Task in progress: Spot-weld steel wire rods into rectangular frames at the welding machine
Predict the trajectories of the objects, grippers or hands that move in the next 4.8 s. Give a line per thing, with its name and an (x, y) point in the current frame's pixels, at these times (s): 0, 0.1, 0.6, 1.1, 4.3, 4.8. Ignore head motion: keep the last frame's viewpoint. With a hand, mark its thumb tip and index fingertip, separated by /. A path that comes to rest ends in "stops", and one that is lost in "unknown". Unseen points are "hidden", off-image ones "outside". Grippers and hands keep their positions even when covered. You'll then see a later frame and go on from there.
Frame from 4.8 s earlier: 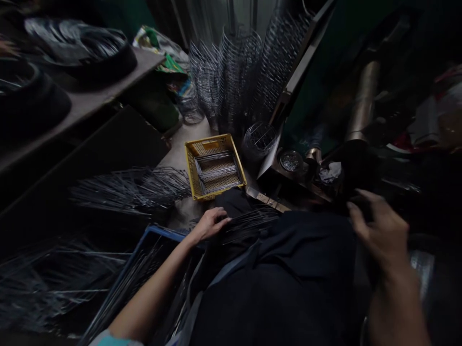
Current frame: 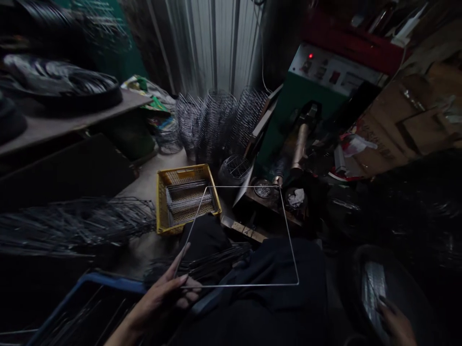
rectangular wire frame: (242, 236) (240, 236) (243, 241) (239, 240) (254, 236) (254, 237)
straight steel rod: hidden hidden (298, 231) (286, 232) hidden hidden
left hand: (193, 276)/(189, 249) (192, 276)/(188, 249) (195, 280)/(189, 252) (195, 281)/(186, 252) (209, 305)/(218, 263) (208, 309)/(215, 262)

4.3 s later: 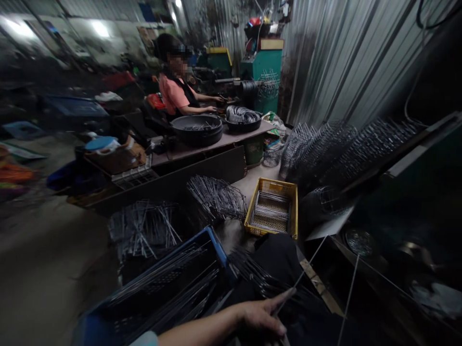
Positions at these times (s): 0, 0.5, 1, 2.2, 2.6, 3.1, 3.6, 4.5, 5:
rectangular wire frame: (350, 303) (354, 306) (349, 313) (363, 324) (380, 339) outside outside (435, 228) (440, 224)
straight steel rod: hidden hidden (345, 304) (368, 327) (390, 345) outside outside (440, 228) (444, 222)
left hand: (279, 338)/(289, 295) (281, 343)/(289, 291) (281, 317)/(285, 275) (291, 318)/(294, 279) (300, 327)/(301, 282) (313, 334)/(310, 282) (315, 330)/(316, 284) (368, 229)/(363, 207) (370, 228)/(367, 209)

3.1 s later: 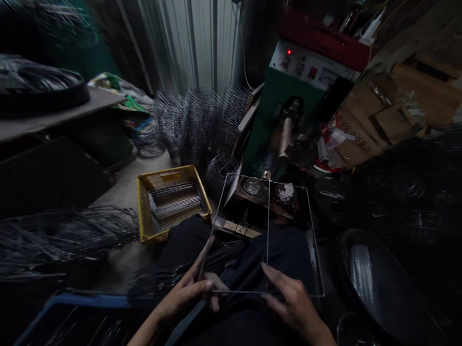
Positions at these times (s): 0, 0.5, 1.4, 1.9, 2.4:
rectangular wire frame: (264, 235) (265, 234) (266, 159) stops
straight steel rod: (268, 235) (268, 234) (267, 158) stops
left hand: (213, 280)/(212, 243) (214, 276)/(216, 241) (237, 177)/(234, 163) stops
right hand: (271, 293)/(263, 267) (271, 289)/(263, 263) (274, 180)/(274, 174) (265, 167)/(271, 172) unknown

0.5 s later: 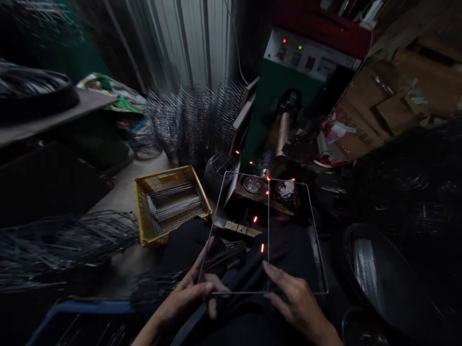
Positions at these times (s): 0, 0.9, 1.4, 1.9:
rectangular wire frame: (266, 235) (264, 156) stops
straight steel rod: (269, 235) (266, 155) stops
left hand: (213, 282)/(215, 244) (234, 177)/(231, 161) stops
right hand: (273, 292)/(265, 265) (274, 178)/(273, 172) (263, 165)/(270, 170) unknown

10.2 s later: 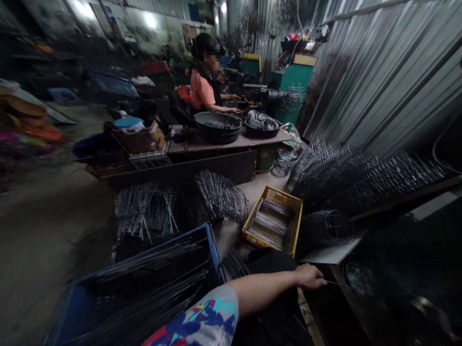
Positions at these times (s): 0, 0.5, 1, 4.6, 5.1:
rectangular wire frame: (334, 284) (337, 290) (367, 291) (381, 307) (382, 296)
left hand: (327, 285)/(323, 285) (326, 288)/(322, 290) (339, 279)/(331, 286) (345, 295)/(339, 297) (346, 284)/(337, 292)

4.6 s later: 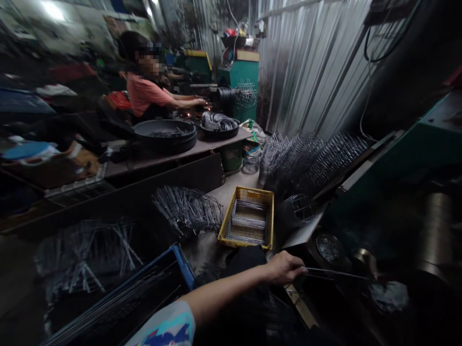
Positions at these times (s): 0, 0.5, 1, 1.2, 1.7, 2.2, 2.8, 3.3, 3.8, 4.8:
rectangular wire frame: (334, 274) (332, 265) (336, 273) (349, 278) (362, 282) (368, 281) (367, 279) (365, 276) (381, 281) (361, 282)
small wire piece: hidden (345, 282) (344, 280) (353, 288) (367, 291) (377, 289) (380, 285) (381, 282) (382, 286) hidden
left hand: (306, 274)/(303, 277) (304, 265)/(300, 274) (310, 274)/(304, 283) (316, 279)/(309, 288) (327, 285)/(318, 293) (334, 283)/(325, 291) (337, 281)/(328, 290) (337, 279)/(330, 288) (344, 279)/(335, 287) (340, 282)/(335, 282)

